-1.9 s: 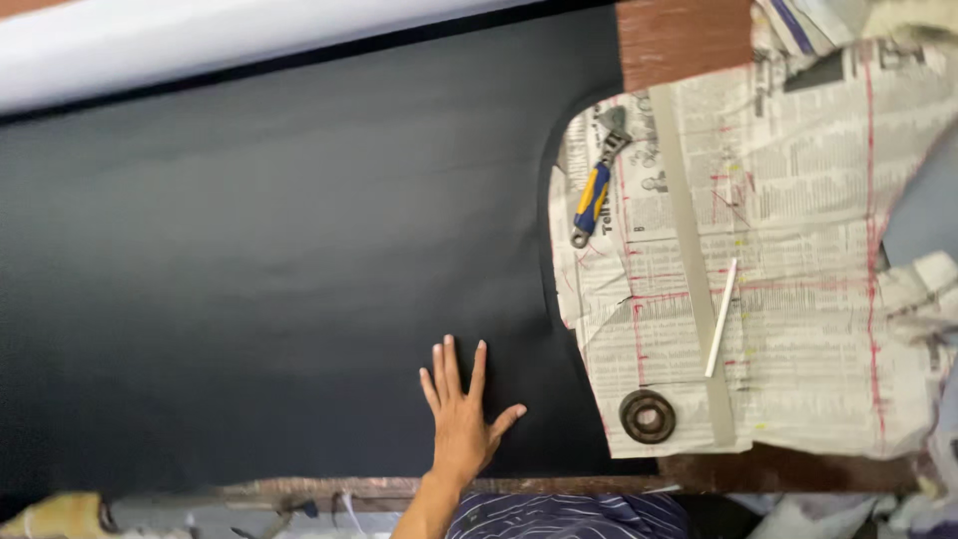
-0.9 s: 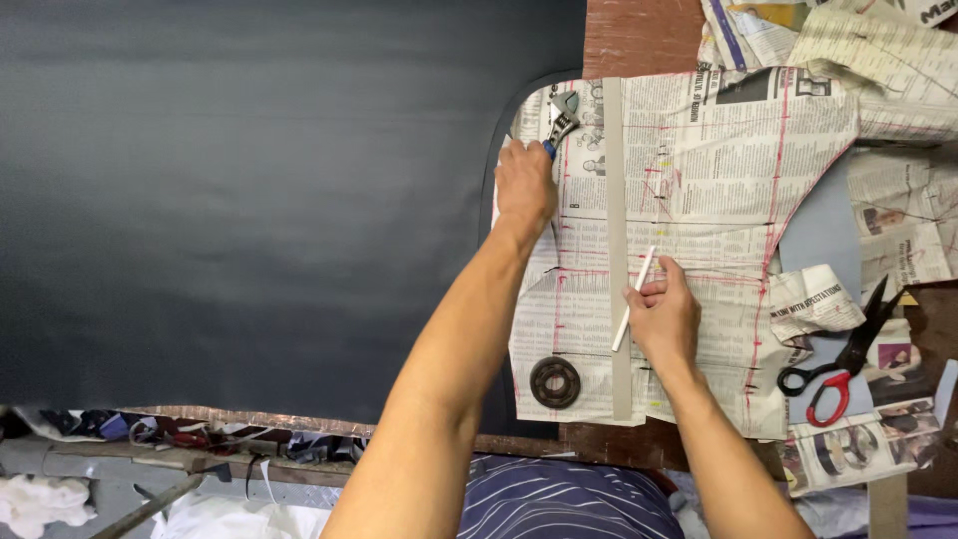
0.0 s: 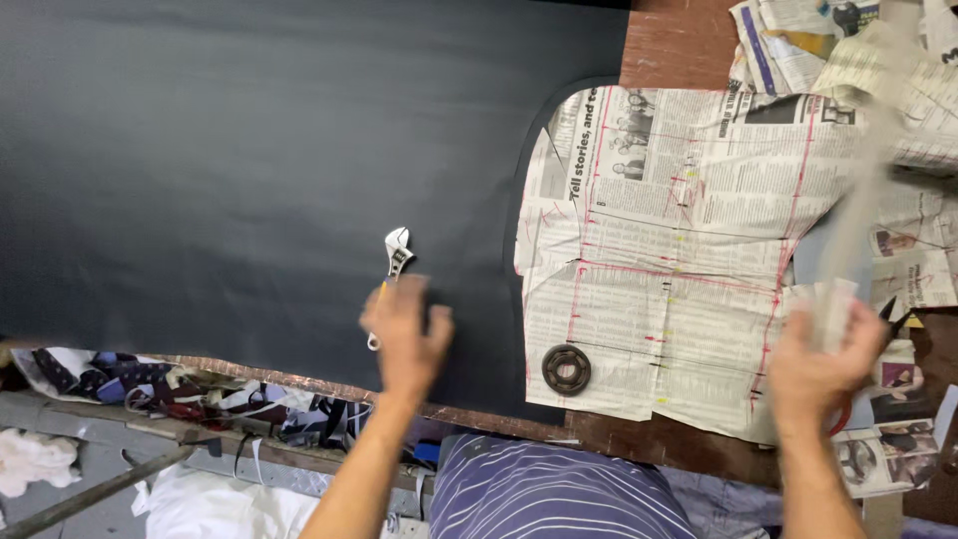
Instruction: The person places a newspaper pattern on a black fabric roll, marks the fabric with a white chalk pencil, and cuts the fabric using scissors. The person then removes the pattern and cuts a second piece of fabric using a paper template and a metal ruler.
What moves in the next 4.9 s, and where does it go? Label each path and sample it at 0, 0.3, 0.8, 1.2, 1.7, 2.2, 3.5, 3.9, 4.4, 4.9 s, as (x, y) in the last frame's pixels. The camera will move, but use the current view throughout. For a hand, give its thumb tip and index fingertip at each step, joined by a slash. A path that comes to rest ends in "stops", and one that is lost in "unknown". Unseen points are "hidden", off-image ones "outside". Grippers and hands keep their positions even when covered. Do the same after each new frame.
newspaper pattern with red lines: (674, 258) (674, 258) (674, 258) (677, 263) (695, 257) (691, 256) (711, 253) (706, 255) (699, 248) (693, 253)
round metal ball bearing: (566, 368) (566, 370) (449, 294) stops
white chalk pencil: (838, 317) (894, 355) (610, 390) (657, 419) (582, 425) (594, 416) (589, 381) (587, 374) (661, 438) (853, 414)
long beige cardboard strip: (858, 210) (890, 271) (817, 331) (817, 331) (817, 331) (817, 331) (817, 331) (817, 331) (817, 331) (848, 305)
left hand: (449, 317)/(429, 286) (574, 402)/(594, 352) (469, 316)/(463, 271) (557, 378)/(575, 337) (509, 414)/(576, 317) (509, 415)/(576, 316) (516, 371)/(589, 286) (515, 368)/(588, 285) (547, 346)/(567, 334) (609, 384)/(662, 346)
right hand: (793, 310)/(831, 307) (823, 355)/(883, 344) (617, 408)/(606, 374) (616, 417)/(605, 405) (558, 420)/(553, 402) (565, 411)/(558, 394) (566, 372)/(557, 354) (569, 371)/(562, 353) (628, 430)/(617, 408) (791, 386)/(852, 372)

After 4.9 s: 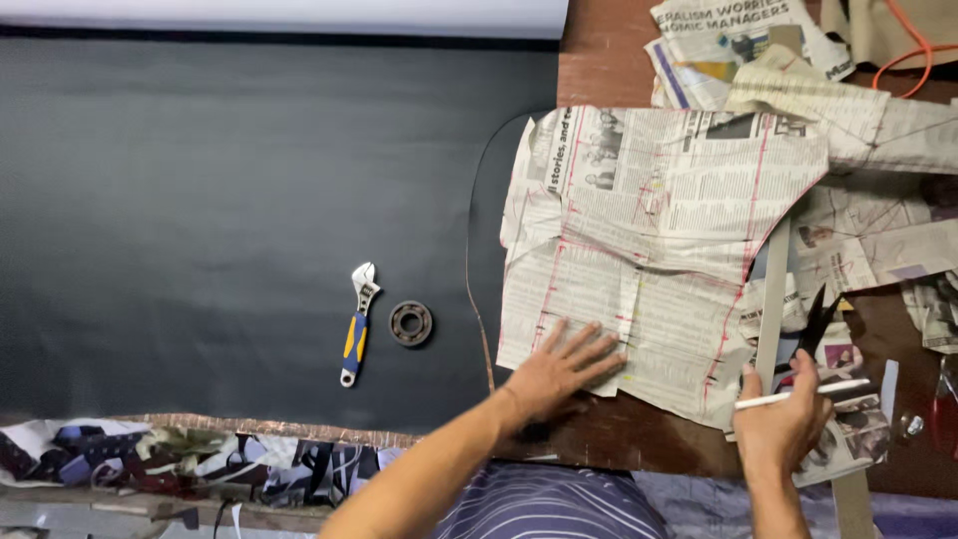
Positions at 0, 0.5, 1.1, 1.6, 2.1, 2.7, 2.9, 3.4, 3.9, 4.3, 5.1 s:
newspaper pattern with red lines: (644, 262) (629, 261) (288, 312) (220, 265) (199, 265) (149, 269) (188, 269) (290, 272) (291, 269) stops
blue and yellow adjustable wrench: (359, 323) (359, 323) (359, 323) (359, 323) (359, 323) (384, 317) (485, 318) (541, 321) (485, 321) stops
round metal ball bearing: (410, 322) (410, 322) (402, 323) (394, 324) (597, 328) stops
white chalk pencil: (801, 394) (886, 416) (627, 378) (421, 330) (530, 338) (410, 332) (519, 343) (566, 364) (382, 416) (377, 422) (404, 393)
long beige cardboard strip: (775, 292) (873, 279) (717, 271) stops
left hand: (579, 393)/(623, 350) (581, 351)/(614, 328) (109, 327)/(79, 294) (129, 408)/(143, 370) (259, 342)/(250, 298) (285, 313)/(266, 269) (314, 320)/(298, 273) (404, 343)/(413, 303) (422, 319)/(426, 272) (422, 296)/(427, 256) (386, 296)/(379, 239)
right hand: (745, 375)/(795, 355) (866, 381)/(879, 374) (597, 361)/(613, 334) (398, 348)/(403, 301) (492, 335)/(509, 316) (392, 338)/(400, 308) (489, 341)/(499, 313) (533, 352)/(545, 333) (360, 411)/(378, 367) (360, 416)/(371, 386) (379, 399)/(386, 357)

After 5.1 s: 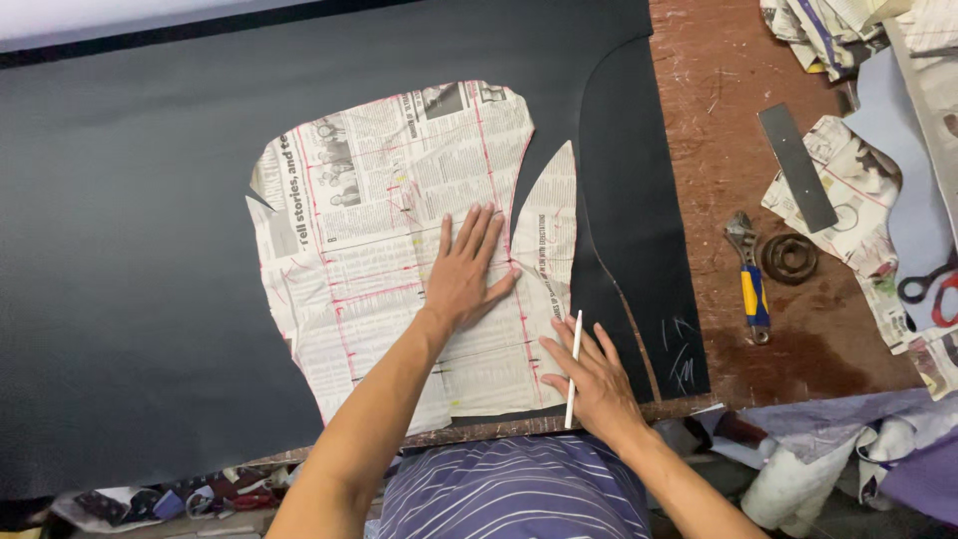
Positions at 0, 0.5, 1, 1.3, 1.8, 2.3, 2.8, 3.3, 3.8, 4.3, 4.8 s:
newspaper pattern with red lines: (415, 258) (415, 259) (421, 257) (423, 259) (421, 254) (372, 238) (361, 209) (305, 247) (269, 244) (261, 189) (252, 266)
white chalk pencil: (573, 370) (574, 368) (583, 369) (583, 366) (577, 367) (585, 374) (727, 336) (879, 377) (620, 189) (598, 339) (590, 340)
curved black fabric piece with pale blue backing: (635, 217) (635, 217) (635, 217) (635, 217) (635, 217) (635, 217) (637, 224) (690, 307) (550, 271) (547, 252) (546, 254)
left hand: (519, 273)/(500, 213) (530, 274)/(537, 226) (530, 275)/(528, 222) (533, 270)/(531, 216) (532, 264)/(529, 208) (467, 304)/(450, 223) (393, 297)/(365, 239) (323, 349)/(291, 267) (347, 266)/(282, 279) (314, 269)/(279, 228) (351, 269)/(304, 281)
right hand: (545, 381)/(543, 338) (545, 382)/(544, 337) (548, 386)/(554, 335) (549, 382)/(554, 332) (545, 382)/(550, 333) (550, 371)/(552, 347) (676, 327)/(711, 303) (775, 376)/(796, 311) (578, 184)/(594, 142) (569, 345)/(569, 302) (564, 344)/(566, 301)

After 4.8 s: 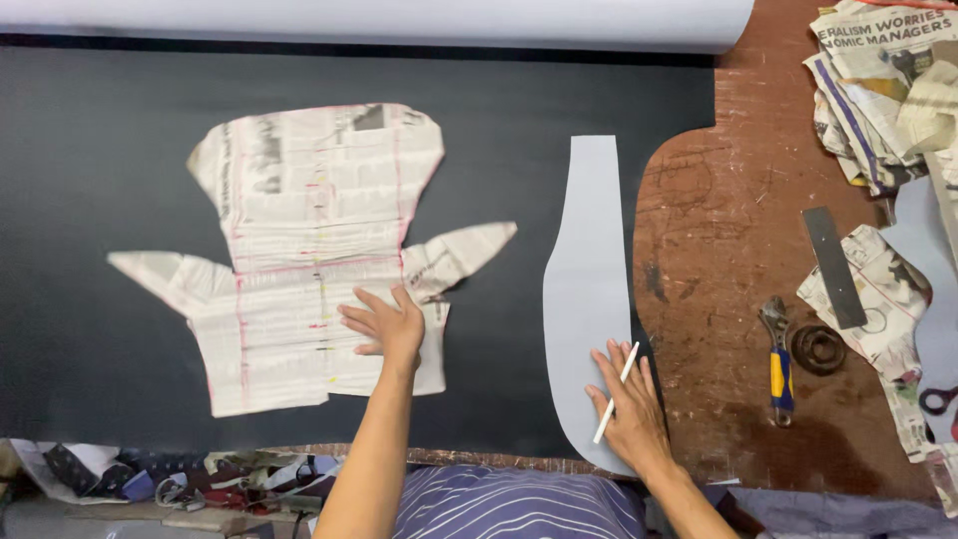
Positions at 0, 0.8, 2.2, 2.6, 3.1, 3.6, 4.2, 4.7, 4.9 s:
round metal ball bearing: (819, 349) (819, 349) (819, 357) (817, 361) (608, 360) (608, 360) (611, 346) (605, 342) (605, 342)
white chalk pencil: (615, 392) (670, 454) (842, 379) (838, 392) (690, 379) (807, 420) (631, 356) (696, 361) (795, 394)
curved black fabric piece with pale blue backing: (588, 304) (585, 283) stops
left hand: (402, 283)/(354, 286) (572, 409)/(570, 333) (576, 405)/(573, 326) (576, 404)/(572, 325) (576, 407)/(572, 325) (578, 412)/(573, 324) (576, 416)/(571, 324) (576, 416)/(571, 323) (585, 408)/(573, 319)
right hand: (590, 391)/(598, 351) (621, 448)/(644, 439) (778, 342)/(857, 334) (773, 351)/(845, 344) (647, 372)/(671, 344) (742, 385)/(775, 372) (587, 364)/(612, 320) (653, 358)/(679, 333) (725, 365)/(755, 350)

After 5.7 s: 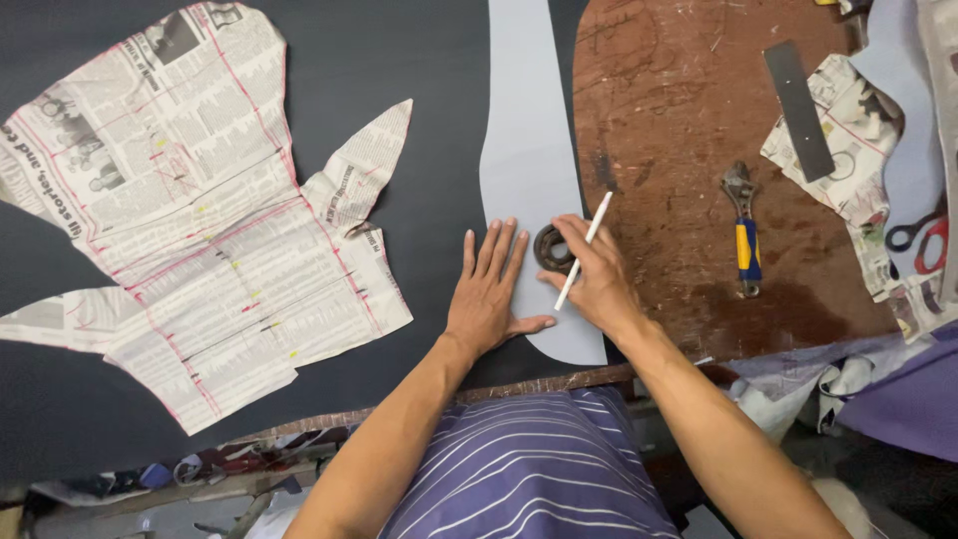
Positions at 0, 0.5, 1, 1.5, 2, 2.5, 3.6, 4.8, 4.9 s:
blue and yellow adjustable wrench: (745, 229) (742, 226) (540, 53) (549, 81) (531, 62) stops
round metal ball bearing: (558, 247) (565, 211) stops
white chalk pencil: (584, 250) (780, 245) (570, 55) (551, 44) (678, 36) (783, 59) stops
scissors with red and black handles: (924, 237) (924, 237) (924, 237) (924, 237) (924, 237) (911, 239) (923, 293) (834, 175) (726, 239)
short flat metal ruler: (799, 111) (799, 111) (799, 111) (799, 111) (799, 111) (799, 111) (799, 111) (780, 197) (687, 255)
left hand: (554, 325)/(520, 232) (562, 282)/(527, 219) (576, 271)/(548, 200) (579, 272)/(554, 203) (586, 259)/(557, 193) (558, 109)/(512, 72) (589, 257)/(563, 194) (542, 342)/(556, 316) (532, 338)/(554, 315)
right hand: (542, 277)/(558, 220) (723, 235)/(750, 216) (526, 83)/(549, 52) (558, 75)/(534, 70) (669, 72)/(645, 63) (918, 224)/(925, 212) (910, 268)/(920, 245) (781, 208)/(799, 198) (703, 262)/(713, 248)

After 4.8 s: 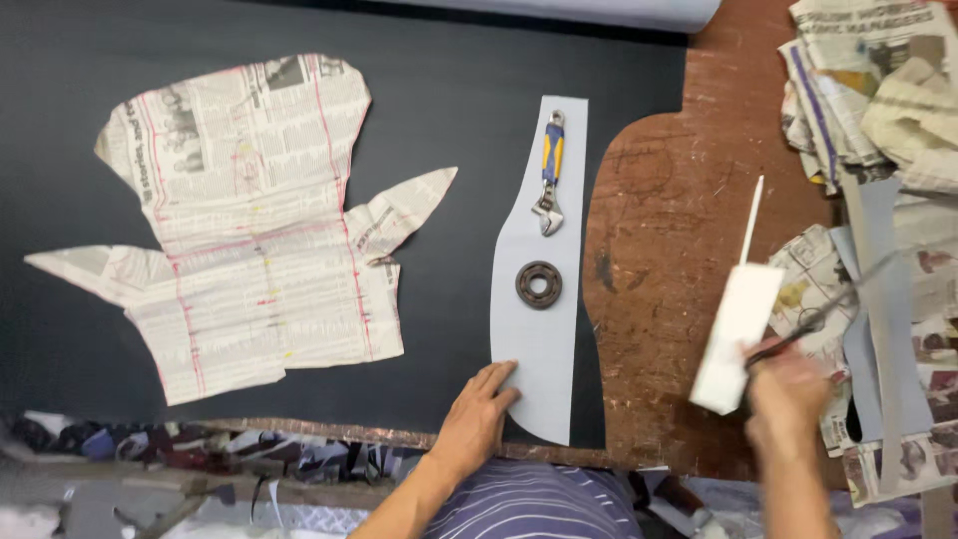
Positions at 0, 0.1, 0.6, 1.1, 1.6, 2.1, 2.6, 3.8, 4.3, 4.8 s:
round metal ball bearing: (539, 284) (539, 284) (539, 284) (539, 284) (537, 281) (534, 265) stops
scissors with red and black handles: (793, 332) (689, 363) (589, 343) (608, 505) outside (545, 523) (548, 520) (553, 491) (556, 487) (560, 473)
short flat metal ruler: (738, 338) (647, 367) (541, 365) (539, 372) stops
left hand: (497, 411)/(516, 390) (489, 405)/(514, 389) (497, 327)/(511, 311) (548, 229)/(551, 179) (521, 306)/(555, 264) (512, 431)/(556, 389) (509, 435)/(550, 396) (511, 438)/(551, 382) (510, 440)/(560, 361) (510, 439)/(555, 343)
right hand: (739, 348)/(757, 344) (662, 378)/(674, 368) (560, 376)/(587, 355) (573, 533)/(576, 505) outside outside outside (524, 536)/(536, 523) (526, 525)/(537, 513) (529, 504)/(545, 495)

